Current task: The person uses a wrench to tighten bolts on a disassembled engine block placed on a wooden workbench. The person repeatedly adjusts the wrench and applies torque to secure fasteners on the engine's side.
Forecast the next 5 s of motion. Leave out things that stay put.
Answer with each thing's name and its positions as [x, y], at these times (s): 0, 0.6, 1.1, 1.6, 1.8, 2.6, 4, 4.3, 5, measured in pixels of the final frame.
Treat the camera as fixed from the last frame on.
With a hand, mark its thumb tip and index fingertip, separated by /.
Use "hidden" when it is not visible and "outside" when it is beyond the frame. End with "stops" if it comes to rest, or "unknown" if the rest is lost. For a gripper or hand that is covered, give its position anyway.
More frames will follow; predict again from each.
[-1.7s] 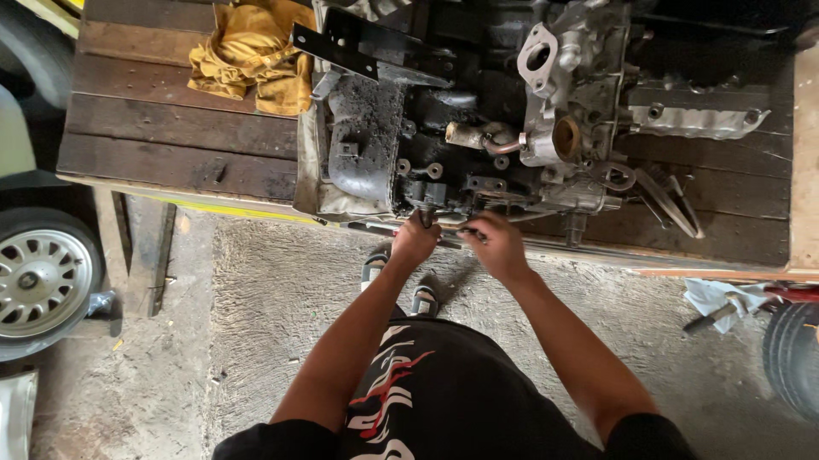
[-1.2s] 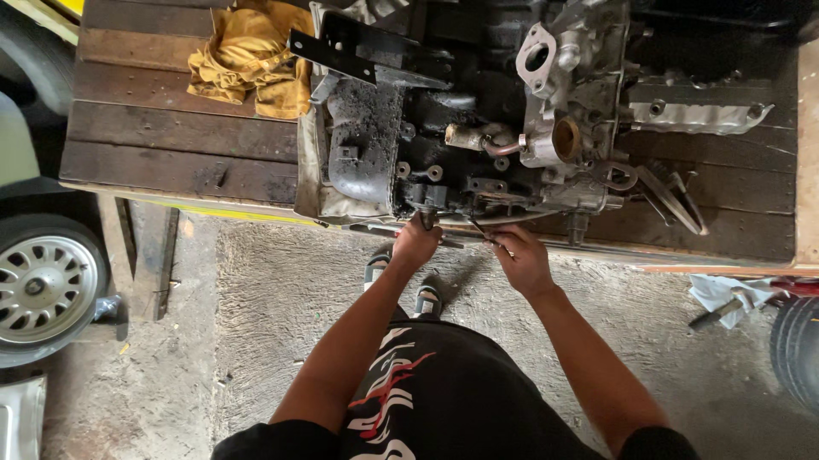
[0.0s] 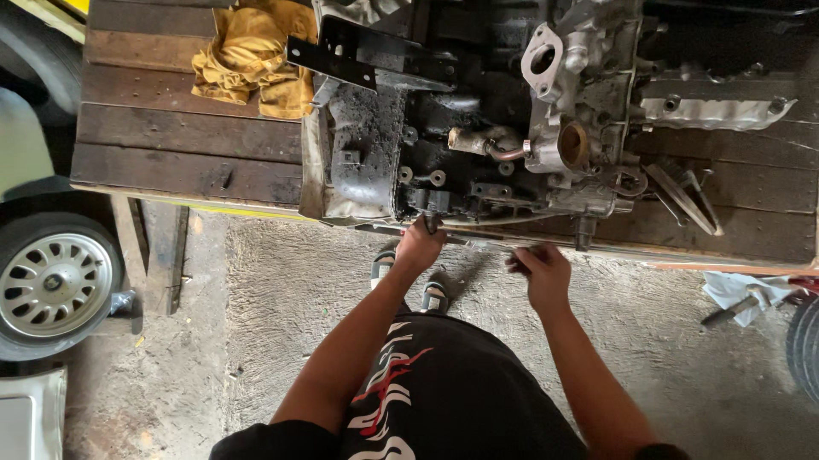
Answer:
silver combination wrench: [491, 248] [489, 247] [489, 233] [492, 229] [502, 228] [489, 232] [472, 230] [466, 260] [491, 244]
right hand: [523, 251]/[524, 253] [491, 251]/[493, 247] [496, 241]/[497, 233] [504, 237]/[506, 229] [516, 236]/[515, 229] [498, 242]/[501, 234] [457, 232]/[463, 229] [466, 279]/[463, 271] [500, 258]/[502, 247]

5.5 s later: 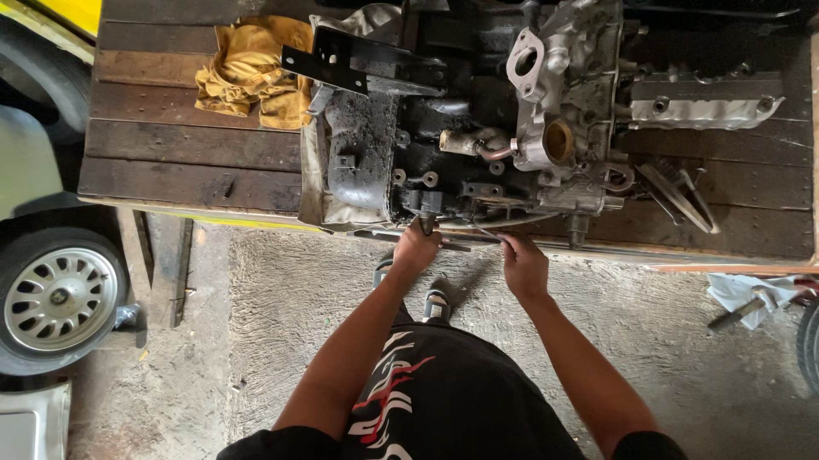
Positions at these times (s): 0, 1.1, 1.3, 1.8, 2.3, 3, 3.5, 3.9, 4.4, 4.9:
silver combination wrench: [490, 234] [494, 226] [494, 226] [489, 223] [469, 246] [491, 245] [485, 234] [491, 228] [489, 225] [456, 248]
right hand: [504, 242]/[501, 234] [509, 231]/[506, 224] [511, 234]/[506, 228] [504, 228]/[496, 226] [473, 263]/[467, 259] [495, 262]/[488, 259] [502, 241]/[499, 243] [507, 229]/[504, 232] [483, 225]/[491, 224] [456, 263]/[463, 260]

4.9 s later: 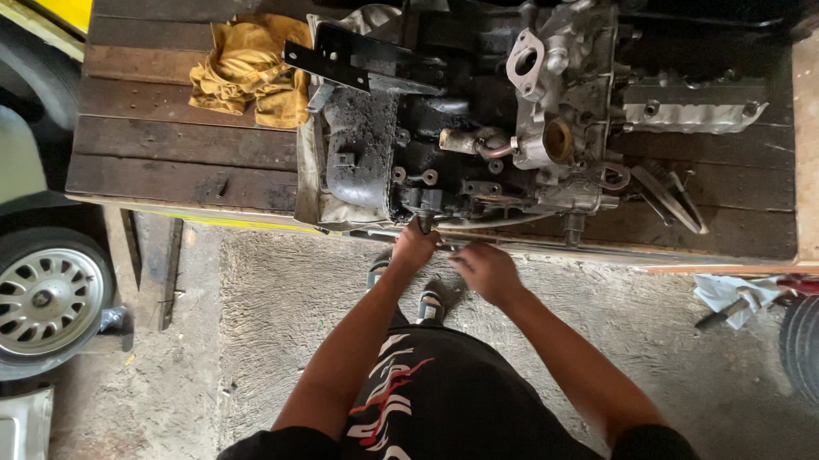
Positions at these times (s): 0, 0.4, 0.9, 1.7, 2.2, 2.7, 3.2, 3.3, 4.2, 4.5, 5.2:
silver combination wrench: [450, 249] [495, 256] [483, 236] [486, 225] [450, 233] [478, 236] [501, 258] [518, 258] [501, 273] [497, 279] [494, 256]
right hand: [450, 264]/[457, 261] [504, 269]/[506, 248] [491, 243]/[492, 238] [500, 229]/[502, 224] [454, 249]/[453, 244] [480, 253]/[484, 249] [502, 263]/[508, 260] [518, 263]/[525, 259] [518, 283]/[518, 273] [508, 294]/[499, 292] [497, 264]/[495, 263]

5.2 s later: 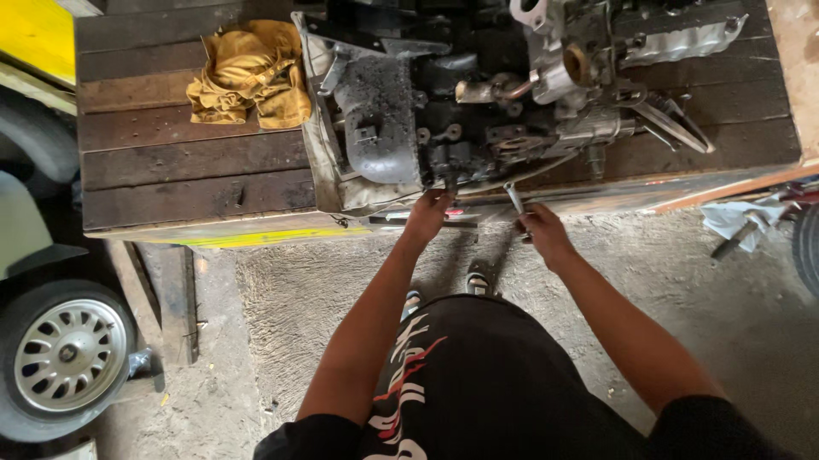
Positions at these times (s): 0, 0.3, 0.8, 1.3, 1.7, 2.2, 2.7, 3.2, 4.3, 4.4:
silver combination wrench: [518, 208] [499, 206] [497, 193] [503, 195] [501, 196] [483, 187] [475, 188] [477, 185] [476, 182] [475, 178]
left hand: [450, 194]/[447, 193] [444, 185]/[442, 188] [449, 182]/[434, 183] [449, 183]/[432, 200] [453, 181]/[434, 199] [455, 179]/[439, 193] [453, 181]/[438, 196] stops
right hand: [523, 215]/[520, 215] [506, 216]/[503, 217] [500, 201]/[498, 205] [507, 202]/[501, 205] [508, 206]/[502, 207] [488, 193]/[487, 194] [479, 191]/[477, 191] [480, 188]/[479, 188] [478, 182]/[482, 185] [481, 181]/[490, 188]

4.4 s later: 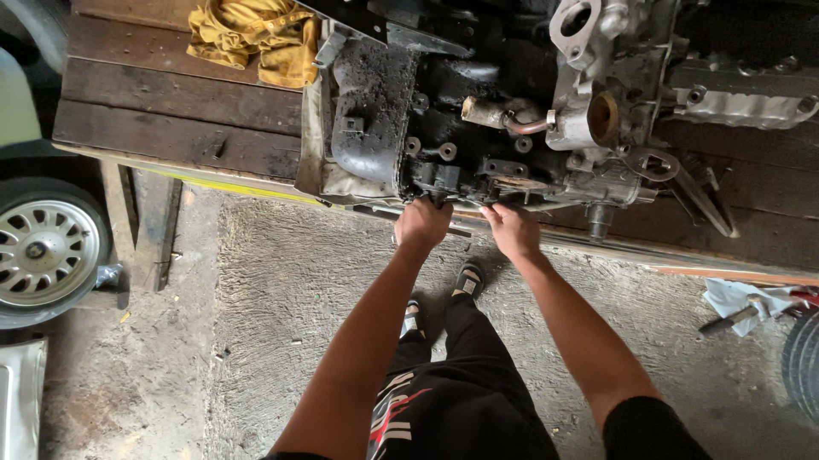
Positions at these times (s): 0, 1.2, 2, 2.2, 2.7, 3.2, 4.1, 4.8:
silver combination wrench: [477, 203] [479, 219] [470, 210] [475, 212] [475, 211] [473, 216] [473, 219] [483, 211]
right hand: [482, 209]/[491, 217] [486, 229]/[483, 228] [483, 219]/[484, 214] [484, 220]/[485, 220] [484, 215]/[488, 210] [481, 227]/[485, 228] [477, 223]/[484, 231] [481, 212]/[494, 209]

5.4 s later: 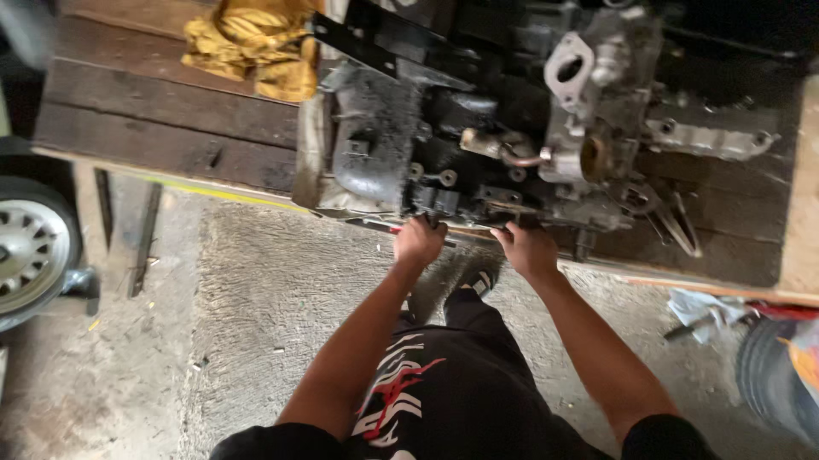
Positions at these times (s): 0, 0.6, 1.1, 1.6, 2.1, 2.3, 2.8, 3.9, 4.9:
silver combination wrench: [486, 227] [496, 250] [471, 242] [461, 234] [462, 230] [461, 230] [467, 231] [472, 235] [444, 242]
left hand: [441, 224]/[428, 234] [442, 228]/[429, 231] [441, 233]/[428, 235] [440, 236]/[430, 233] [442, 236]/[422, 227] [420, 238]/[411, 231] [416, 212]/[386, 175] [434, 199]/[422, 160] [431, 199]/[421, 163]
right hand: [494, 233]/[509, 227] [506, 243]/[502, 241] [472, 245]/[461, 242] [461, 237]/[454, 238] [459, 233]/[455, 232] [459, 233]/[455, 234] [467, 233]/[466, 229] [470, 237]/[472, 242] [448, 241]/[439, 241]

